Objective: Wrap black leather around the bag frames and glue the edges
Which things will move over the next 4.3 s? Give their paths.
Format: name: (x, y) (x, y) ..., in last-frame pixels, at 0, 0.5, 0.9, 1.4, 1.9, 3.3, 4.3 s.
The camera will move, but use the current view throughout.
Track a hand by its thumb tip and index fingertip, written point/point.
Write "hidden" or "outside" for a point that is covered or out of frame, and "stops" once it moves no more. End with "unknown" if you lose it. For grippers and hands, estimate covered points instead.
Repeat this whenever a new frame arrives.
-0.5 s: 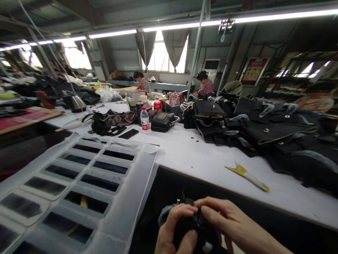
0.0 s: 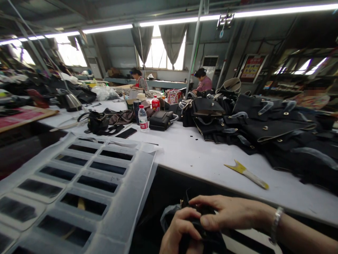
black leather bag piece: (200, 233) (205, 244) (208, 248) outside (202, 253) (195, 250) (195, 242)
right hand: (202, 221)/(191, 204) (211, 236)/(195, 227) (205, 231)/(211, 246) (204, 233)/(211, 252) (198, 226)/(218, 244) (201, 227)/(199, 238) (205, 229)/(206, 232)

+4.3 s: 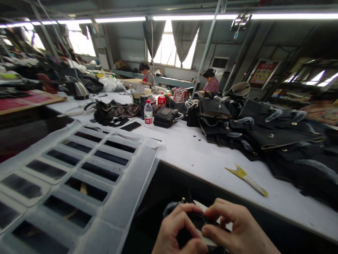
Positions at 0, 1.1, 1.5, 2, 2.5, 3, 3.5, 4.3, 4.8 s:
black leather bag piece: (194, 236) (199, 245) (201, 249) (202, 244) (207, 251) (205, 250) (207, 249) (210, 245) (206, 252)
left hand: (204, 244)/(197, 241) (199, 222)/(200, 211) (199, 224)/(202, 212) (200, 223)/(197, 208) (200, 224)/(203, 207) (203, 219)/(204, 204) (202, 222)/(207, 207) (204, 225)/(202, 213) (201, 232)/(201, 214)
right hand: (204, 226)/(205, 228) (210, 222)/(201, 221) (210, 223)/(200, 221) (205, 209)/(208, 220) (212, 219)/(211, 224) (209, 216)/(209, 225) (212, 220)/(211, 232) (205, 211)/(209, 221) (206, 221)/(211, 235)

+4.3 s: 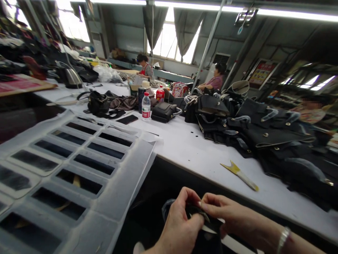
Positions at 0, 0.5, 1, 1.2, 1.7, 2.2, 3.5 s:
black leather bag piece: (205, 236) (202, 243) (194, 240) (192, 242) (192, 244) (199, 246) (195, 249)
left hand: (200, 217)/(199, 206) (197, 225)/(197, 207) (196, 220)/(204, 218) (196, 222)/(202, 223) (196, 224)/(201, 225) (196, 222)/(198, 222) (194, 226)/(197, 227)
right hand: (201, 204)/(204, 214) (202, 214)/(206, 227) (205, 220)/(201, 225) (204, 221)/(195, 222) (206, 225)/(195, 219) (215, 230)/(212, 230) (213, 233)/(212, 234)

